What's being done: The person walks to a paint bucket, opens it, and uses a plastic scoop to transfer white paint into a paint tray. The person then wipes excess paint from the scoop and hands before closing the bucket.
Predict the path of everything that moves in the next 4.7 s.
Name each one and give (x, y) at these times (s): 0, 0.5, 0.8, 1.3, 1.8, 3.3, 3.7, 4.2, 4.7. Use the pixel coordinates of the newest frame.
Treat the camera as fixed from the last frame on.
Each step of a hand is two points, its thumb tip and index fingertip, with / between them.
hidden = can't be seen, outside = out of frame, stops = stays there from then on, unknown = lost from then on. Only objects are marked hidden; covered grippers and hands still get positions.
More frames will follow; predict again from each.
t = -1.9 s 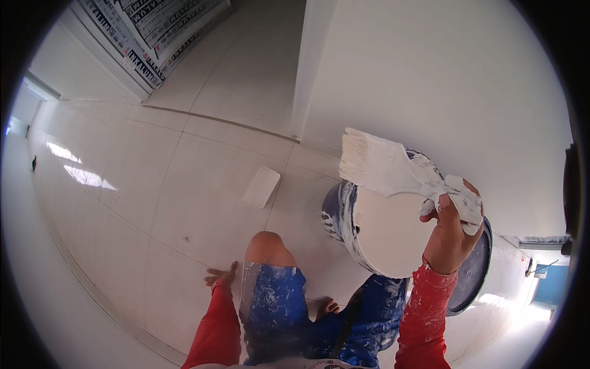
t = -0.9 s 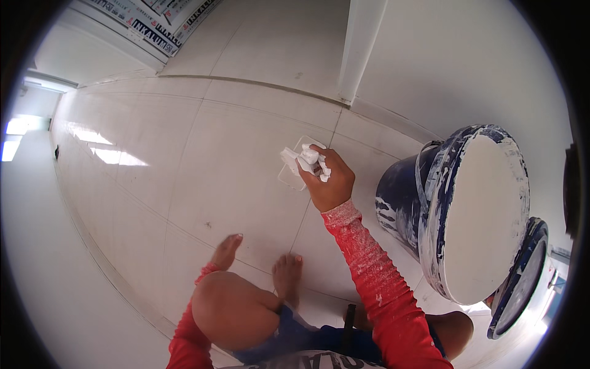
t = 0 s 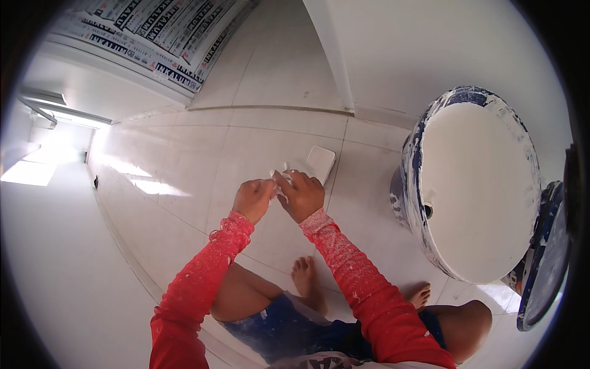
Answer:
left hand: (271, 180)/(271, 194) (254, 184)/(256, 197) (248, 184)/(253, 197) (248, 183)/(252, 197) (249, 182)/(252, 193) (267, 178)/(257, 188) (261, 178)/(256, 190) (258, 187)/(253, 199) (255, 179)/(251, 193)
right hand: (279, 190)/(276, 170) (272, 221)/(274, 179) (277, 211)/(281, 170) (283, 206)/(290, 166) (290, 204)/(298, 166) (321, 219)/(322, 196) (300, 210)/(307, 175) (296, 204)/(300, 166) (308, 212)/(316, 183)

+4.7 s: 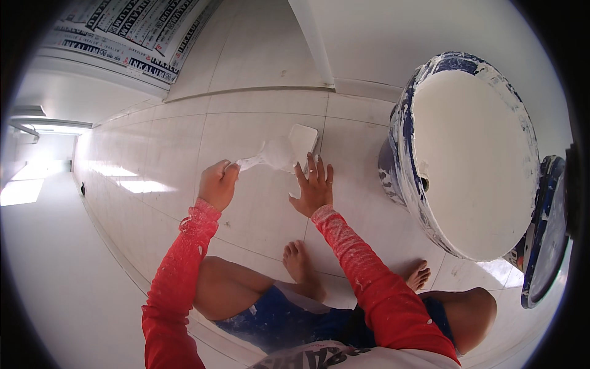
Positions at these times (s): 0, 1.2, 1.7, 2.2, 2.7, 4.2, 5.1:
paint-covered white brush: (265, 158) (262, 156) (265, 155) (256, 155) (274, 159) (277, 165) (264, 170)
left hand: (234, 164)/(231, 179) (222, 162)/(222, 178) (225, 159)/(223, 177) (230, 171)/(225, 181) (242, 182)/(236, 180) (248, 182)/(243, 167) (242, 180)/(241, 188)
right hand: (293, 195)/(299, 163) (293, 188)/(300, 159) (280, 189)/(292, 157) (307, 190)/(307, 164) (287, 179)/(284, 138) (290, 171)/(293, 158) (272, 196)/(266, 161)

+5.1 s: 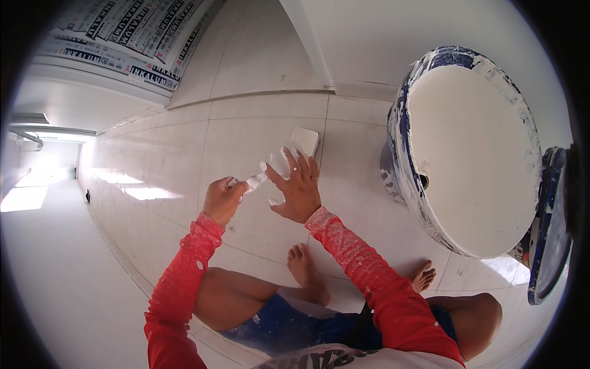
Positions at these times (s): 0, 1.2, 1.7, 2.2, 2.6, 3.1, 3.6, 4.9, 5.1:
paint-covered white brush: (265, 173) (261, 161) (260, 167) (255, 161) (266, 170) (250, 160) (254, 170) (254, 154) (255, 149)
left hand: (244, 184)/(243, 192) (227, 176)/(230, 182) (223, 180)/(227, 185) (231, 181)/(222, 184) (234, 185)/(227, 183) (225, 181)/(216, 179) (238, 179)/(230, 177) (226, 160)/(226, 165) (222, 158)/(223, 166)
right hand: (275, 200)/(267, 165) (294, 197)/(295, 169) (293, 183)/(301, 154) (298, 187)/(300, 157) (290, 178)/(289, 141) (311, 200)/(302, 174) (268, 199)/(260, 160) (297, 195)/(298, 164) (305, 197)/(301, 171)

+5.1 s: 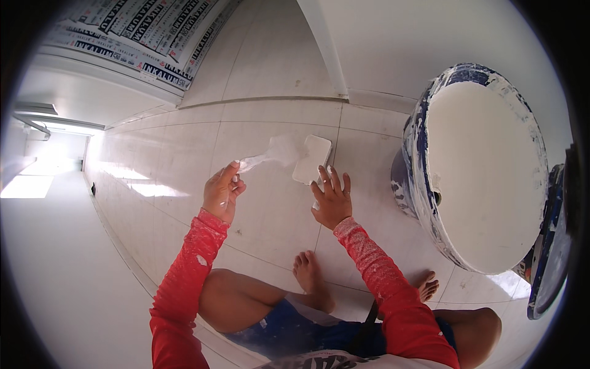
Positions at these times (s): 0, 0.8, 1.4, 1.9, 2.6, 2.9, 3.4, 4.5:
paint-covered white brush: (268, 155) (269, 167) (266, 143) (274, 142) (281, 140) (278, 139) (271, 140) hidden
dark blue paint-spattered bucket lid: (551, 244) (551, 244) (551, 244) (551, 244) hidden hidden (479, 161) (505, 167)
left hand: (235, 162)/(235, 170) (231, 161)/(232, 167) (231, 138)/(232, 144) (250, 133)/(251, 141) (256, 133)/(257, 140) (253, 127)/(255, 137) (248, 126)/(248, 129) (147, 147)/(153, 175)
right hand: (314, 204)/(312, 178) (301, 197)/(311, 165) (328, 255)/(331, 240) unknown

